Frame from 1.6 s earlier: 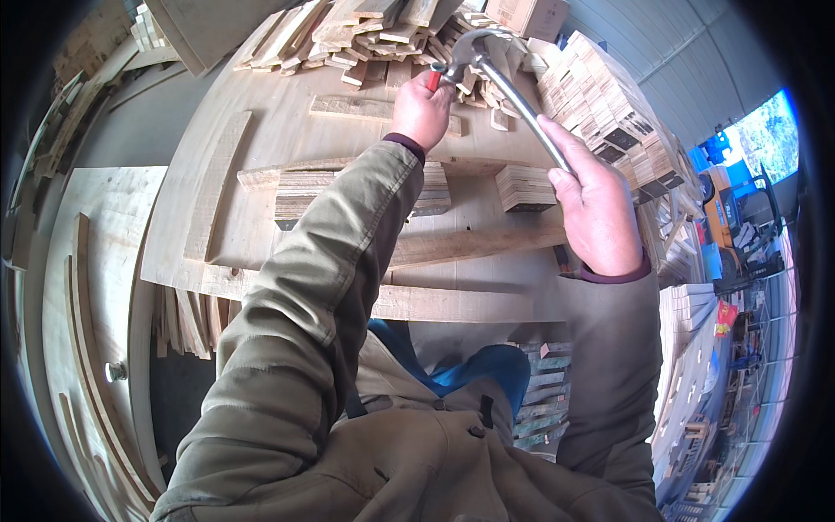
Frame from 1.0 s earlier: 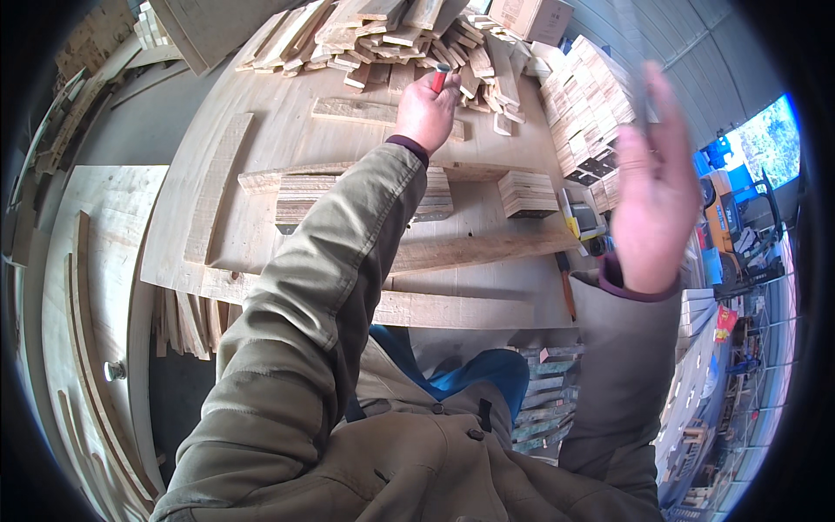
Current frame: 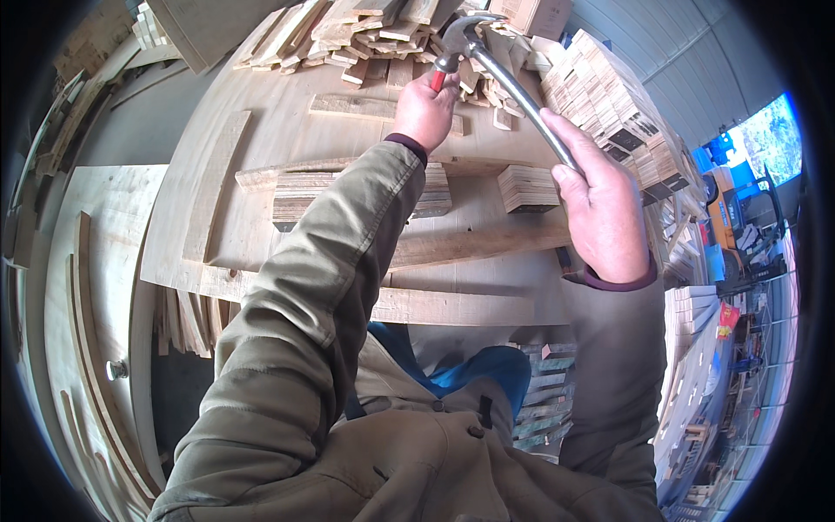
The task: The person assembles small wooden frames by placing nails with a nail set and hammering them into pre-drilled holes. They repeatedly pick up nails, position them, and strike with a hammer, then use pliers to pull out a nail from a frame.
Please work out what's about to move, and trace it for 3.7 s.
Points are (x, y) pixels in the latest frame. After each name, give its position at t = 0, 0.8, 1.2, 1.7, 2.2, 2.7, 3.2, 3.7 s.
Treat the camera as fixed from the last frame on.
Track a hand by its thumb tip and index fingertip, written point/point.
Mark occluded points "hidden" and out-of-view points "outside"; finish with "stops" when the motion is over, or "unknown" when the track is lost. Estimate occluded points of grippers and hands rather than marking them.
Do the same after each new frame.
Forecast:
steel claw hammer: (526, 103) (520, 104) (533, 105) (521, 108) (571, 83) (514, 106) (642, 53) (538, 102)
right hand: (565, 169)/(551, 113) (557, 170)/(546, 117) (560, 150)/(563, 127) (545, 155)/(559, 163) (585, 137)/(583, 150) (546, 160)/(553, 167) (644, 100)/(620, 116) (558, 156)/(568, 162)

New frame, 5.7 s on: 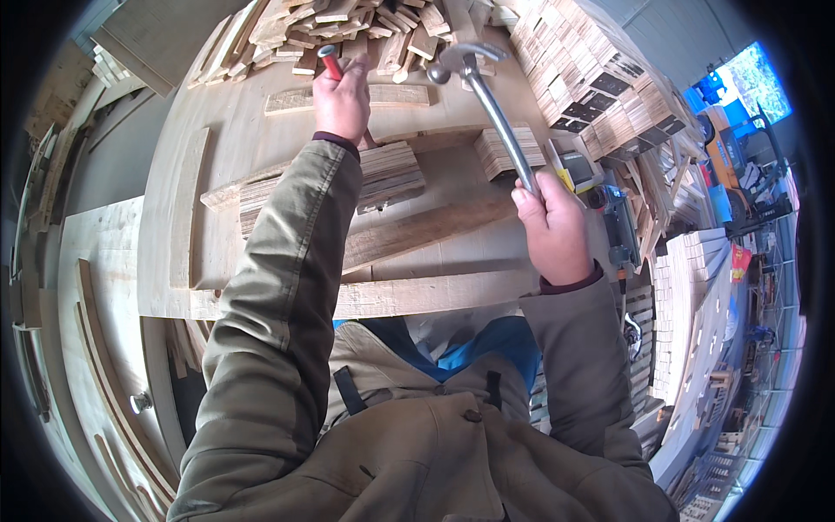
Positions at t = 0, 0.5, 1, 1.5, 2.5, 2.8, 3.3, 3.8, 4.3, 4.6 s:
steel claw hammer: (506, 136) (482, 241) (477, 244) (474, 241) (476, 239) (475, 239) (472, 239) (470, 235) (470, 238) (461, 244)
red metal chisel (nail set): (347, 95) (329, 132) (387, 191) (370, 183) (353, 180) (350, 179) (335, 177) (332, 172) (329, 174) (327, 146)
left hand: (363, 58)/(370, 78) (330, 90)/(334, 119) (427, 185)/(400, 197) (403, 170)/(380, 185) (375, 163)/(365, 183) (364, 158)/(361, 181) (339, 147)/(346, 173) (340, 146)/(345, 172) (339, 145)/(342, 170) (306, 96)/(319, 140)
right hand: (518, 190)/(525, 192) (487, 278)/(495, 279) (484, 276)/(494, 278) (481, 277)/(492, 276) (484, 277)/(495, 276) (482, 275)/(493, 275) (477, 273)/(490, 273) (476, 269)/(488, 269) (474, 270)/(486, 269) (471, 275)/(481, 276)

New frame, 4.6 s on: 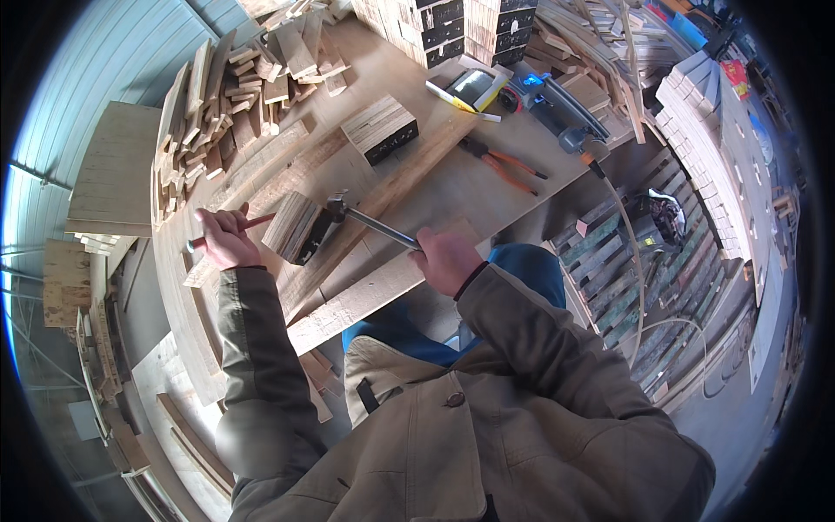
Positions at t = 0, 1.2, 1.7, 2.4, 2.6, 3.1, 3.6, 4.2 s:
steel claw hammer: (388, 232) (480, 177) (481, 174) (485, 90) outside (358, 16) outside (357, 48)
red metal chisel (nail set): (230, 231) (311, 83) (305, 86) (324, 67) (327, 62) (339, 65) (327, 73) (339, 75)
left hand: (193, 212)/(223, 231) (295, 44)/(301, 70) (299, 46)/(304, 68) (334, 37)/(340, 62) (337, 35)/(343, 59) (346, 39)/(351, 60) (336, 42)/(343, 64) (345, 40)/(350, 54)
right hand: (413, 254)/(426, 249) (489, 211)/(496, 214) (490, 209)/(495, 213) (511, 132)/(509, 126) (495, 27)/outside (415, 46)/(381, 18) (416, 16)/outside (408, 62)/(374, 36)

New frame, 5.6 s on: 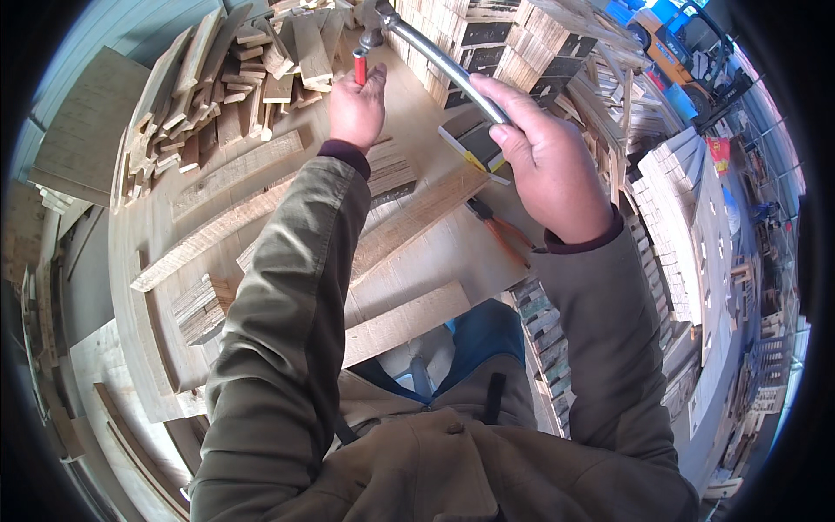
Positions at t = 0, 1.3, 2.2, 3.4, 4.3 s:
steel claw hammer: (457, 76) (410, 81) (415, 78) (411, 77) (419, 82)
left hand: (382, 64)/(380, 90) (362, 68)/(363, 95) (364, 69)/(364, 97) (367, 75)/(367, 100) (375, 75)/(371, 100)
right hand: (497, 126)/(479, 82) (458, 125)/(438, 76) (461, 122)/(441, 81) (470, 125)/(446, 82) (469, 131)/(457, 92)

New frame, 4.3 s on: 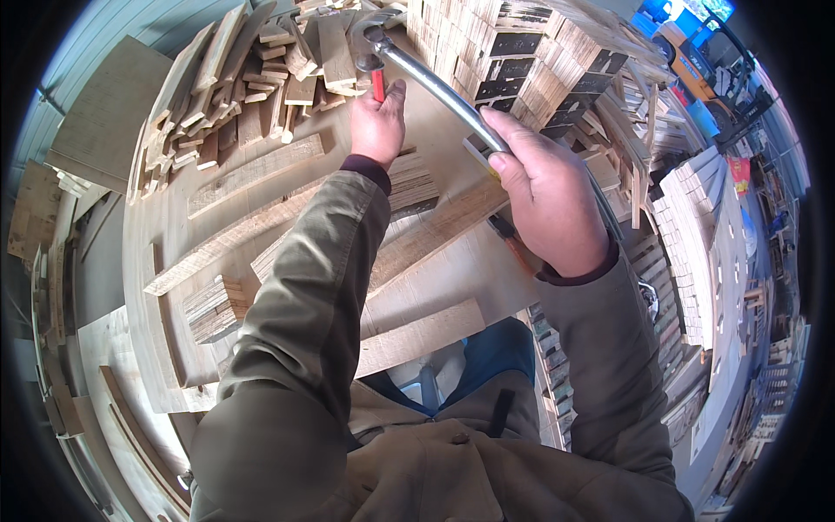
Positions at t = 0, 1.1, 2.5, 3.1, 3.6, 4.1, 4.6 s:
steel claw hammer: (450, 98) (477, 224) (461, 224) (463, 220) (469, 220) (473, 220) (566, 249)
red metal chisel (nail set): (381, 110) (364, 129) (384, 164) (243, 354) (243, 384) (252, 368) (261, 369)
left hand: (402, 83)/(397, 109) (383, 95)/(380, 124) (404, 151)/(385, 171) (249, 327)/(263, 337) (230, 362)/(249, 378) (240, 356)/(257, 361) (261, 359)/(269, 359)
right hand: (500, 154)/(490, 112) (493, 258)/(494, 239) (464, 254)/(465, 254) (463, 253)/(468, 247) (465, 256)/(473, 253) (473, 255)/(477, 249) (564, 281)/(565, 278)

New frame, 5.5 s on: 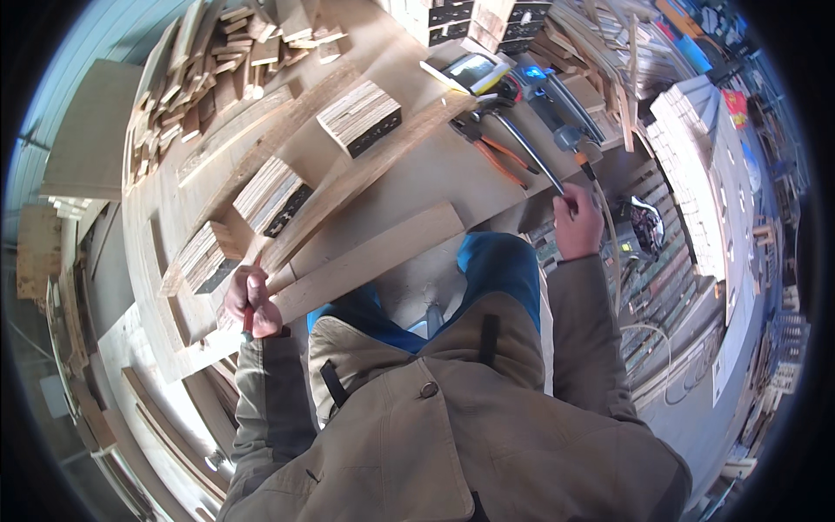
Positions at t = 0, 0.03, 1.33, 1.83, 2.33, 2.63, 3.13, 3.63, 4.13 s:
red metal chisel (nail set): (252, 298) (250, 299) (169, 347) (149, 355) (156, 321) (162, 322) (162, 319) (164, 325) (165, 342)
left hand: (251, 276)/(262, 282) (252, 275)/(262, 281) (132, 328)/(149, 341) (151, 352)/(148, 344) (163, 323)/(156, 325) (169, 330)/(163, 328) (170, 329)/(166, 329) (166, 335)/(159, 333) (190, 293)/(175, 285)
right hand: (555, 198)/(561, 184) (553, 203)/(558, 189) outside outside outside outside outside (516, 437)/(507, 391) (521, 324)/(525, 310)

